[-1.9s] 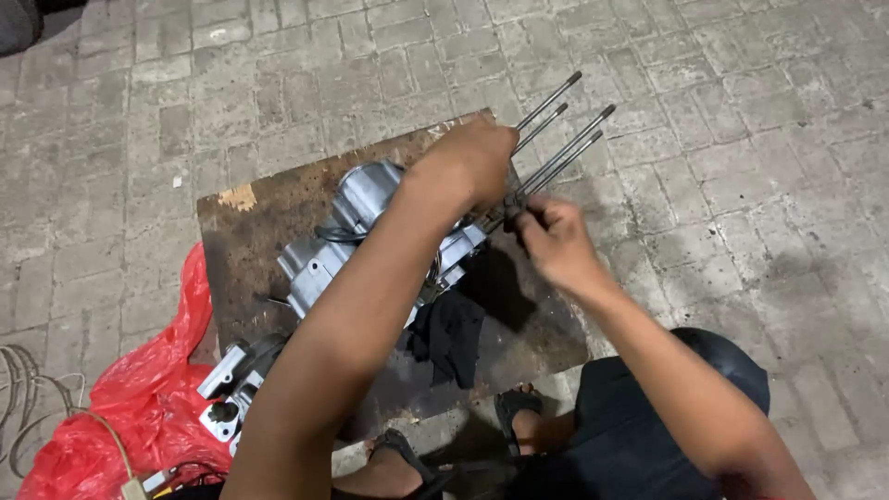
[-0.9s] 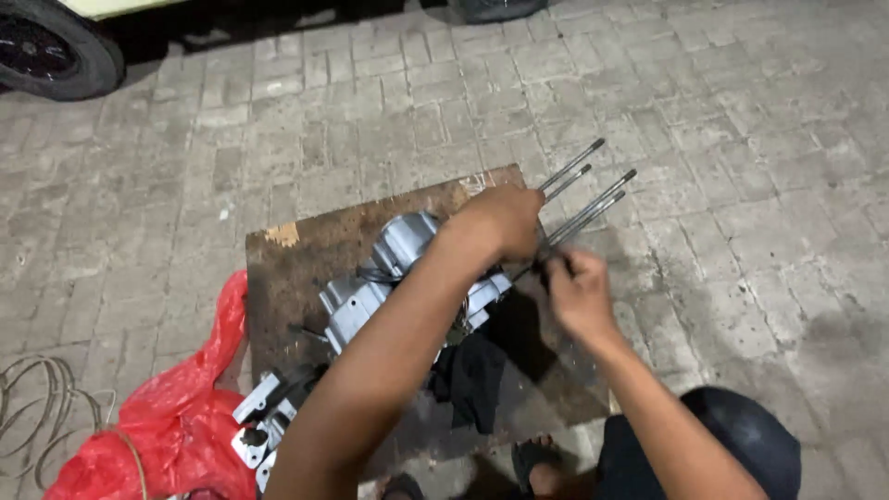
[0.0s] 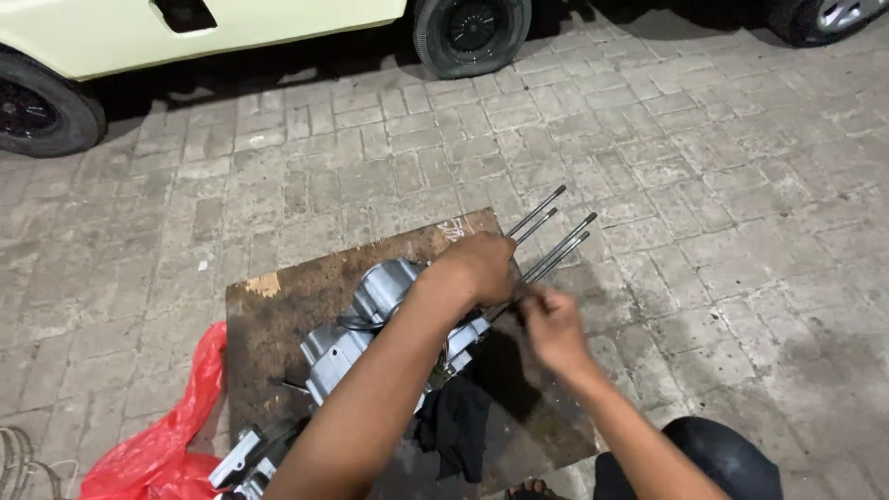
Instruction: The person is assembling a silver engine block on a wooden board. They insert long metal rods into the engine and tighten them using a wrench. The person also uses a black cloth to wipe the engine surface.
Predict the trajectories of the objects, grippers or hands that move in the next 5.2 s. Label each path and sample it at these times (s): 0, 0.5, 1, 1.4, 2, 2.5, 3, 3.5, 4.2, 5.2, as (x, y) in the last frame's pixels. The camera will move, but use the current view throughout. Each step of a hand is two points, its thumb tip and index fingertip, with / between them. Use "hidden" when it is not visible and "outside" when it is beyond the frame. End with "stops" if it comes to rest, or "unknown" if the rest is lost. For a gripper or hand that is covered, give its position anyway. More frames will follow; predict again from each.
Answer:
small dark piece of sandpaper: (522, 292) (506, 307) (529, 286) (508, 308) (509, 304) (503, 311) (520, 296) (512, 307) (532, 285) (536, 316)
left hand: (501, 273)/(501, 272) (499, 278)/(507, 257) (512, 287)/(517, 266) (496, 297)/(493, 298) (508, 295)/(515, 279) (507, 306)/(513, 279) (513, 291)/(507, 279) (505, 295)/(502, 280) (525, 293)/(513, 278) (513, 315)/(512, 303)
right hand: (521, 293)/(512, 305) (511, 301)/(500, 319) (536, 294)/(526, 298) (514, 311)/(503, 323) (508, 310)/(501, 331) (506, 311)/(493, 320) (523, 300)/(509, 309) (510, 309)/(509, 332) (535, 292)/(522, 300) (541, 317)/(535, 340)

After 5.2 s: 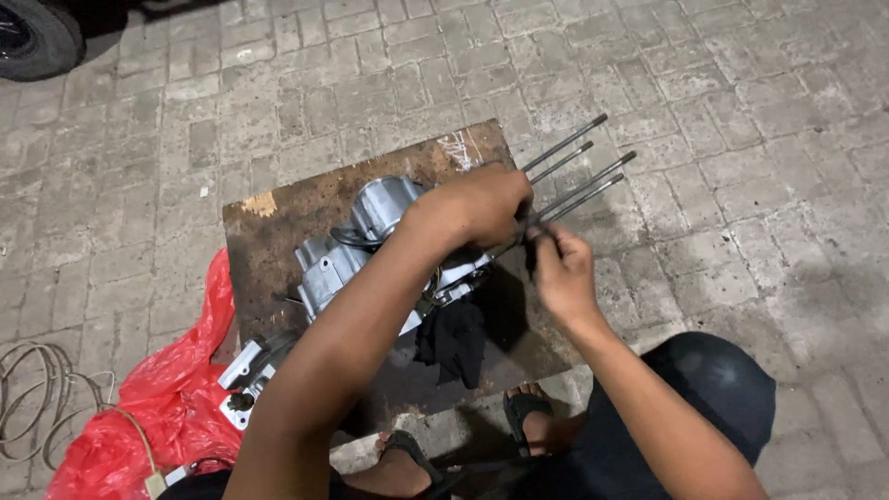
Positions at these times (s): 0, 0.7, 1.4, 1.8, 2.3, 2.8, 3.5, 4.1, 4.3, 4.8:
small dark piece of sandpaper: (532, 231) (533, 227) (554, 220) (543, 226) (512, 244) (537, 222) (503, 246) (563, 205) (508, 238) (550, 200)
left hand: (507, 229)/(508, 218) (505, 225)/(504, 224) (508, 230)/(507, 218) (500, 227)/(506, 218) (498, 229)/(509, 219) (493, 224)/(502, 214) (495, 221)/(496, 218) (485, 216)/(494, 204) (483, 215)/(493, 205) (490, 207)/(498, 195)
right hand: (537, 231)/(530, 254) (540, 227)/(525, 238) (545, 220)/(551, 211) (546, 226)/(528, 233) (509, 245)/(497, 255) (537, 228)/(524, 243) (519, 252)/(506, 255) (565, 208)/(550, 223) (517, 247)/(506, 254) (566, 198)/(559, 215)

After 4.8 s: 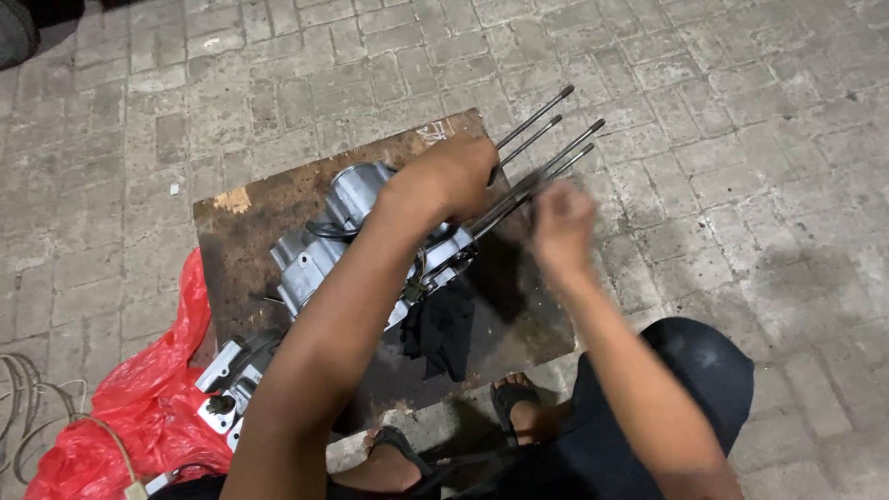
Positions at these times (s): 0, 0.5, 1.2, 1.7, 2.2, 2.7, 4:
small dark piece of sandpaper: (533, 187) (492, 225) (508, 196) (513, 202) (502, 216) (524, 189) (559, 187)
left hand: (473, 195)/(482, 184) (483, 211)/(481, 201) (474, 195)/(478, 184) (473, 196)/(481, 186) (482, 177)/(487, 163) (468, 179)/(480, 176) (476, 196)/(482, 194)
right hand: (549, 185)/(542, 202) (494, 222)/(487, 239) (521, 195)/(507, 203) (523, 212)/(518, 229) (508, 230)/(503, 244) (539, 192)/(547, 194) (567, 186)/(557, 202)

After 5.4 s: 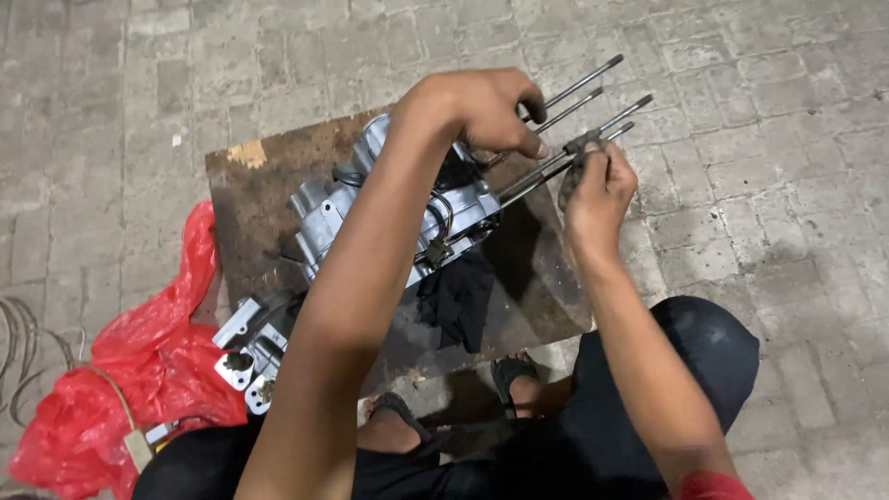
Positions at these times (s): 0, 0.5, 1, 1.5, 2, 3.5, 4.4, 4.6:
small dark piece of sandpaper: (581, 147) (535, 167) (525, 184) (543, 184) (586, 156) (527, 198) (521, 203) (519, 198)
left hand: (544, 154)/(540, 123) (533, 144)/(535, 118) (539, 149)/(539, 114) (533, 164)/(540, 140) (538, 168)/(540, 140) (536, 178)/(535, 147) (509, 190)/(531, 176) (498, 172)/(532, 174)
right hand: (592, 145)/(591, 170) (542, 173)/(538, 198) (516, 203)/(503, 190) (542, 191)/(529, 202) (594, 157)/(595, 193) (529, 205)/(526, 229) (527, 196)/(530, 229) (527, 201)/(539, 230)

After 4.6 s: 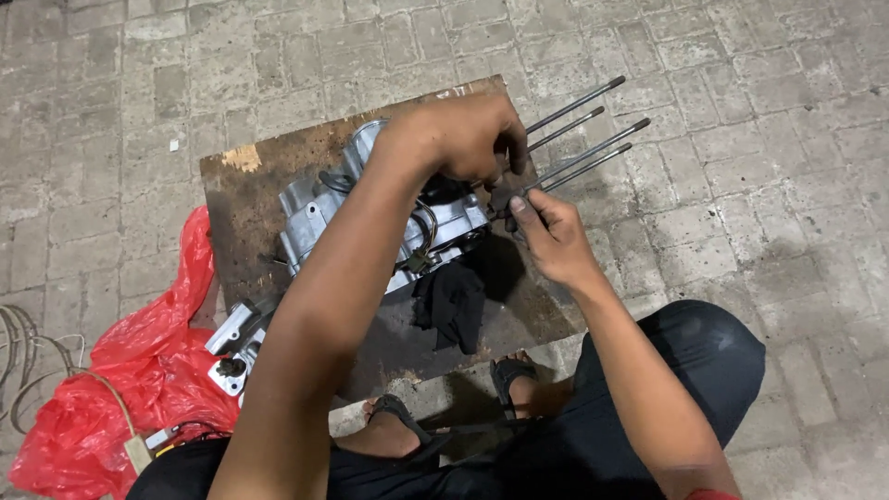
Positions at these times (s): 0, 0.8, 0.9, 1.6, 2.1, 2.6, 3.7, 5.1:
small dark piece of sandpaper: (507, 199) (509, 183) (508, 178) (509, 174) (519, 180) (521, 180) (529, 193) (518, 199)
left hand: (484, 173)/(520, 174) (492, 172)/(508, 158) (500, 153)/(510, 145) (506, 125)/(504, 123) (510, 159)/(508, 145) (514, 168)/(518, 156) (514, 174)/(527, 159) (516, 180)/(521, 182)
right hand: (515, 202)/(528, 230) (510, 205)/(509, 202) (512, 204)/(510, 203) (510, 205)/(510, 207) (541, 211)/(526, 206) (523, 206)/(514, 189) (519, 216)/(516, 216) (530, 196)/(527, 208)

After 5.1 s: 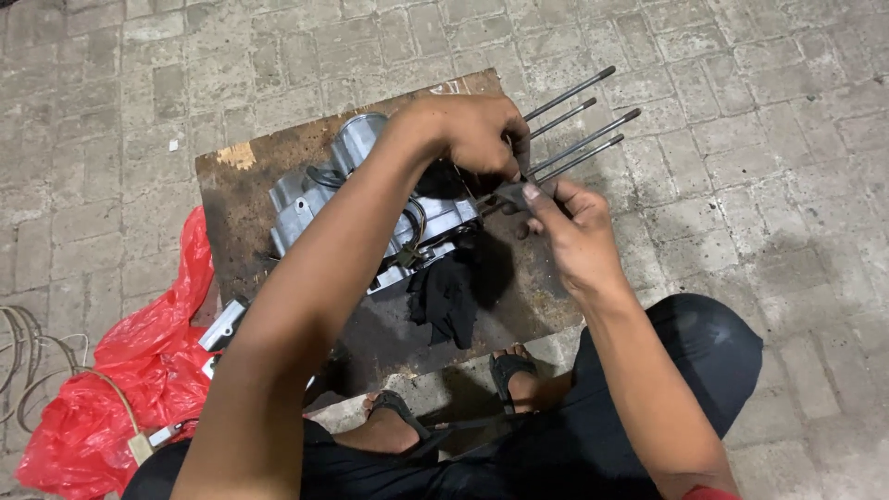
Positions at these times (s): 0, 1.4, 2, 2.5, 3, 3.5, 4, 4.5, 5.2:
small dark piece of sandpaper: (514, 194) (520, 185) (511, 187) (513, 188) (513, 186) (525, 184) (515, 199) (517, 193) (568, 165)
left hand: (511, 176)/(516, 178) (509, 184)/(517, 174) (516, 176)/(521, 164) (486, 159)/(494, 167) (507, 162)/(527, 164) (509, 179)/(541, 170) (504, 188)/(516, 167) (500, 196)/(509, 171) (470, 105)/(479, 97)
right hand: (526, 192)/(523, 203) (508, 177)/(510, 196) (515, 198)/(529, 196) (523, 195)/(521, 200) (517, 186)/(520, 194) (530, 183)/(522, 190) (516, 199)/(509, 192) (513, 194)/(508, 207) (562, 151)/(547, 165)

